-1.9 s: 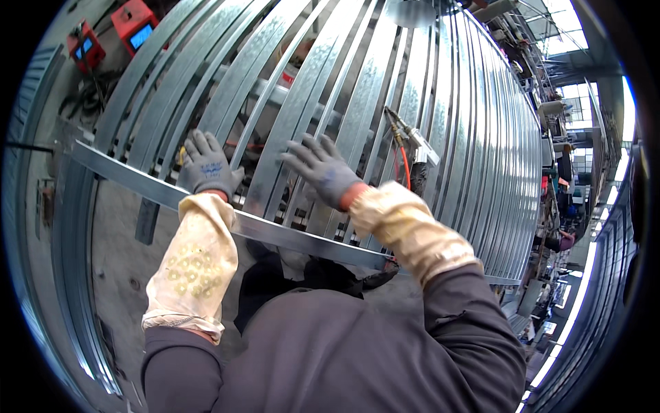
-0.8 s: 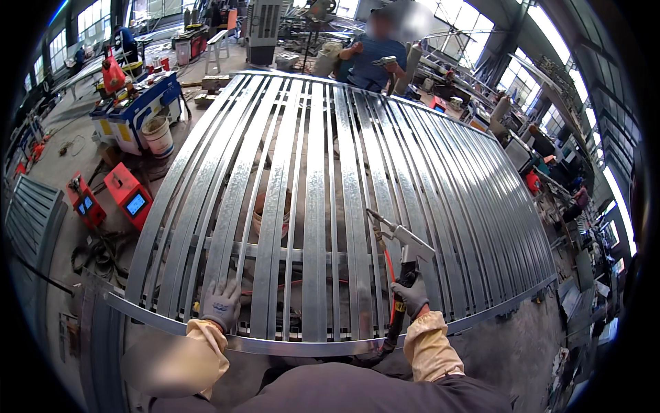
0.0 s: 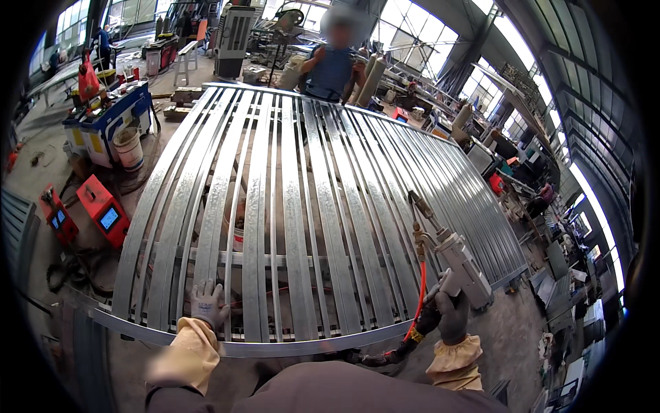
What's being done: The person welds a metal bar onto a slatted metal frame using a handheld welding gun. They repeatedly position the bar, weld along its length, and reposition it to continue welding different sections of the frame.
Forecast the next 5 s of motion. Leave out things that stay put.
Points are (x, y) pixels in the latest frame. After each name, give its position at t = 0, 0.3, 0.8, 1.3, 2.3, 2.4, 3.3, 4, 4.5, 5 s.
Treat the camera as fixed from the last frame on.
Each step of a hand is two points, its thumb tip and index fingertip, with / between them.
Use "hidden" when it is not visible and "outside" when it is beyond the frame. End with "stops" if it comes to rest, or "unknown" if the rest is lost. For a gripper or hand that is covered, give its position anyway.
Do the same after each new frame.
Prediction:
silver handheld welding gun: (457, 268) (505, 241) (497, 119) (296, 213) (242, 285) (242, 285) (242, 288) (243, 289) stops
left hand: (227, 309)/(219, 287) (233, 299)/(218, 273) (236, 295)/(221, 269) (231, 301)/(220, 275) (235, 299)/(228, 271) stops
right hand: (435, 297)/(442, 279) (487, 274)/(490, 244) (518, 137)/(477, 135) (310, 207)/(302, 218) (257, 296)/(253, 301) (258, 296)/(254, 302) (258, 298)/(251, 302) (257, 300)/(252, 305) (258, 299)/(256, 305) (260, 299)/(259, 306)

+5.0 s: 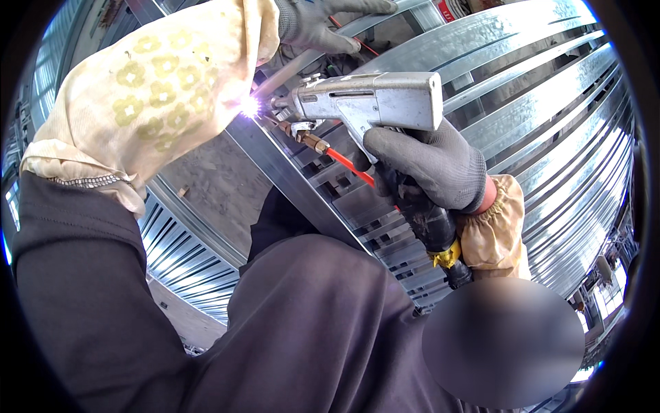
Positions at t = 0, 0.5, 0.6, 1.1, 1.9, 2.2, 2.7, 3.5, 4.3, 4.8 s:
silver handheld welding gun: (365, 110) (386, 143) (403, 165) (416, 208) (406, 156) (384, 146) (381, 146) (383, 148) (388, 161) (390, 165)
left hand: (353, 53)/(399, 12) (351, 48)/(393, 5) (357, 47)/(393, 1) (376, 114)/(397, 22) unknown
right hand: (371, 136)/(356, 124) (396, 172)/(383, 162) (410, 196)/(394, 174) (416, 243)/(400, 219) (407, 185)/(383, 162) (391, 175)/(370, 158) (391, 169)/(374, 160) (393, 175)/(377, 154) (395, 188)/(381, 170) (398, 192)/(382, 169)

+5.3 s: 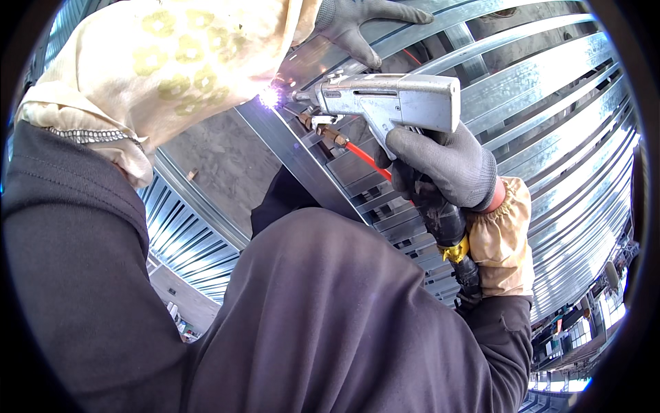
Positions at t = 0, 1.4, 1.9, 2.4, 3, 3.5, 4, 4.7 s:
silver handheld welding gun: (384, 110) (394, 129) (397, 136) (401, 144) (434, 170) (418, 172) (412, 160) (413, 158)
right hand: (391, 134)/(378, 120) (402, 149)/(388, 138) (403, 162)/(389, 146) (408, 167)/(394, 151) (444, 196)/(424, 173) (424, 201)/(407, 173) (421, 186)/(401, 168) (420, 184)/(401, 167)

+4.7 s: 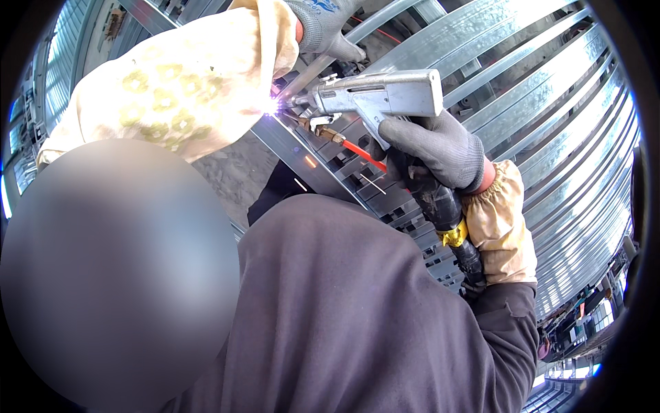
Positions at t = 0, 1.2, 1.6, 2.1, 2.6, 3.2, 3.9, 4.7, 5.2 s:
silver handheld welding gun: (374, 103) (383, 116) (412, 164) (427, 172) (419, 130) (411, 125) (405, 126) (405, 129) (409, 134)
right hand: (382, 123)/(368, 119) (393, 135)/(374, 127) (417, 190)/(401, 171) (433, 195)/(416, 184) (424, 151)/(403, 142) (415, 147)/(394, 131) (413, 147)/(390, 129) (412, 148)/(398, 148) (416, 155)/(396, 148)

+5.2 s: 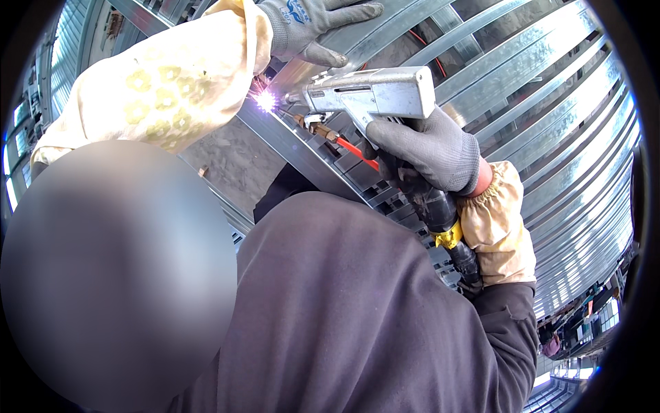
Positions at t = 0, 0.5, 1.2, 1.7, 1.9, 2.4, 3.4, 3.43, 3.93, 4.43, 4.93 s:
silver handheld welding gun: (364, 103) (367, 106) (373, 111) (376, 117) (377, 115) (377, 117) (378, 113) (377, 113) (396, 106) (498, 145) (481, 134)
left hand: (334, 66)/(377, 5) (337, 63)/(379, 5) (333, 62)/(378, 5) (335, 61)/(377, 6) (333, 59)/(376, 4) (332, 56)/(374, 3) (328, 47)/outside (327, 47)/outside (339, 37)/outside (362, 55)/(364, 5) (335, 66)/(349, 18)
right hand: (368, 127)/(355, 123) (371, 129)/(360, 122) (379, 135)/(368, 132) (381, 143)/(369, 131) (382, 139)/(371, 130) (383, 140)/(372, 132) (382, 131)/(374, 127) (382, 131)/(374, 127) (400, 121)/(390, 117) (497, 168)/(492, 151) (484, 154)/(469, 145)

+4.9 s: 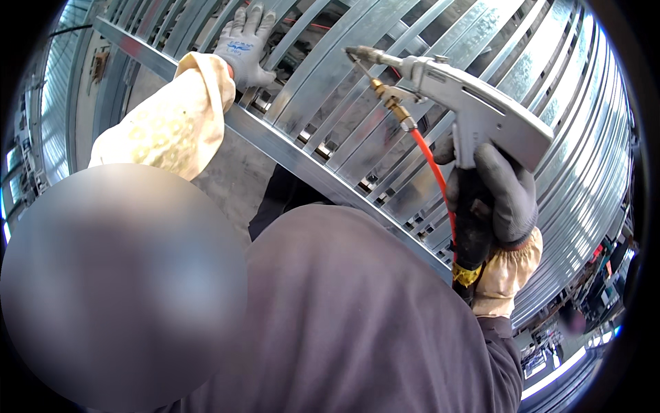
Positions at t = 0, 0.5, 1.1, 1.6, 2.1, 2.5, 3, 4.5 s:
silver handheld welding gun: (472, 114) (366, 107) (320, 81) (319, 82) (322, 85) (326, 90) (332, 94) (446, 136)
left hand: (267, 72)/(273, 11) (274, 73)/(280, 9) (279, 83)/(278, 14) unknown
right hand: (485, 145)/(457, 134) (376, 121)/(362, 123) (327, 87)/(320, 93) (324, 88)/(319, 99) (324, 93)/(321, 99) (330, 100)/(326, 106) (336, 103)/(331, 109) (456, 153)/(435, 144)

